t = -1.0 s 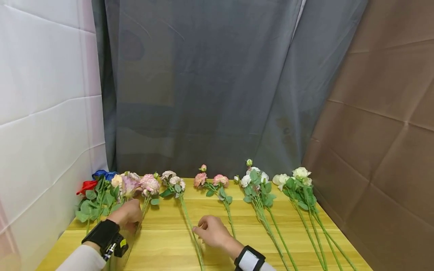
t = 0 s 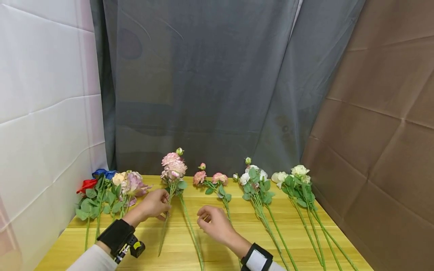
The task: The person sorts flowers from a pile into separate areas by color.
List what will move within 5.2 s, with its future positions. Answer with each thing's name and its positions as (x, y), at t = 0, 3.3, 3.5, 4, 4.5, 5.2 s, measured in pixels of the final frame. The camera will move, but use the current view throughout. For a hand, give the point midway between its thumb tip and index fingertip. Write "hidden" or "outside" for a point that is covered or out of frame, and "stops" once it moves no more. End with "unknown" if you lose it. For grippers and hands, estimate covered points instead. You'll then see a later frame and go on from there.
light pink peony stem: (172, 187) (223, 191) stops
large mauve ruffled flower: (134, 187) hidden (144, 172) (185, 166) (201, 162) (224, 164)
right hand: (201, 218) (239, 215) (240, 211) (201, 212) (207, 208) (225, 198)

